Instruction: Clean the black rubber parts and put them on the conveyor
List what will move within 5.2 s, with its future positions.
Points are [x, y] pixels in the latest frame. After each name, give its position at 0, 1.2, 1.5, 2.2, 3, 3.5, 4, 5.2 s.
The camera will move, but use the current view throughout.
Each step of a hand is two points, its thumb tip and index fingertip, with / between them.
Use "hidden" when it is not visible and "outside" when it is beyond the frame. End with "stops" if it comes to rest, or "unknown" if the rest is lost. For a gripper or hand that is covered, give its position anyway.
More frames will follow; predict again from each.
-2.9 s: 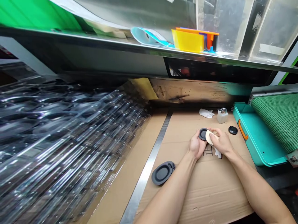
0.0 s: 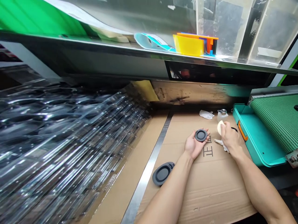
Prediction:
black round rubber part: [201, 135] [204, 135] [204, 134] [205, 136] [210, 142] [210, 142] [208, 142] [210, 147]
small white rag: [222, 144] [228, 126] [225, 110] [220, 112] hidden hidden hidden hidden
left hand: [195, 131]/[202, 128] [196, 128]/[208, 131] [198, 128]/[208, 131] [198, 127]/[209, 131] [207, 131]/[214, 142] [207, 132]/[215, 142] [205, 132]/[213, 140] [207, 133]/[213, 146]
right hand: [222, 126]/[224, 124] [225, 124]/[223, 120] [228, 109]/[225, 108] [219, 115]/[219, 113] [211, 136]/[212, 140] stops

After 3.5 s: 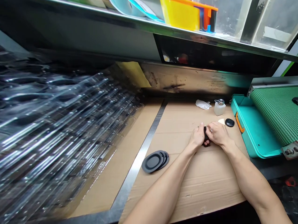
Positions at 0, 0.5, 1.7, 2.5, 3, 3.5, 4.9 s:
black round rubber part: [206, 134] [204, 134] [206, 139] [194, 128] [194, 125] [202, 126] [202, 126]
cream half-round sponge pad: [222, 122] [222, 122] [222, 122] [222, 122] [222, 122] [222, 122] [199, 129]
left hand: [204, 124]/[211, 134] [201, 123]/[209, 132] [204, 124]/[209, 137] [190, 124]/[201, 123] [189, 118]/[199, 117] [197, 122]/[206, 120] [195, 122]/[201, 119]
right hand: [207, 128]/[208, 132] [207, 128]/[207, 132] [206, 129]/[207, 133] [208, 129]/[206, 129] [206, 129]/[205, 131] [202, 127]/[199, 128] [200, 131]/[200, 123]

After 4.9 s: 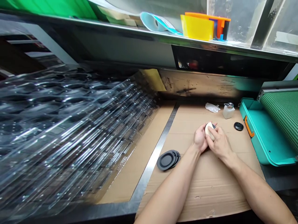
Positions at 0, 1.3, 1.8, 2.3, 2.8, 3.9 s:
cream half-round sponge pad: [210, 130] [214, 127] [211, 135] [218, 133] [212, 126] [221, 124]
left hand: [205, 123]/[211, 121] [202, 123]/[209, 122] [208, 124]/[213, 123] [207, 123]/[214, 123] [206, 124]/[214, 122] [220, 135]/[210, 116]
right hand: [210, 133]/[210, 124] [216, 131]/[216, 123] [212, 133]/[212, 132] [214, 131]/[214, 130] [213, 127]/[214, 121] [221, 126]/[222, 123]

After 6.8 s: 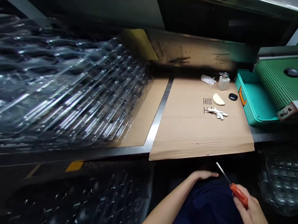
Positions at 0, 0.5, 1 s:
orange-handled screwdriver: [235, 189] [218, 184] [220, 181]
left hand: [218, 175]/[216, 170] [206, 154]/[208, 155] [209, 159]/[209, 156]
right hand: [238, 197]/[235, 185] [223, 191]/[223, 190] [224, 187]/[226, 186]

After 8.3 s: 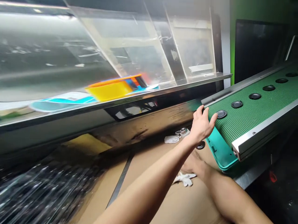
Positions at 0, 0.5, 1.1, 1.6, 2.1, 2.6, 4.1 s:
cream half-round sponge pad: hidden hidden [156, 162] [156, 170] [166, 157] [161, 169] [165, 156]
black round rubber part: [221, 114] [183, 136] [149, 169] [150, 175] [155, 169] [154, 169] [160, 168]
left hand: [218, 118]/[213, 113] [186, 134]/[186, 130] [149, 162]/[155, 159] [153, 163]/[158, 162] [152, 163]/[158, 161] [149, 161]/[160, 156] [155, 161]/[162, 158]

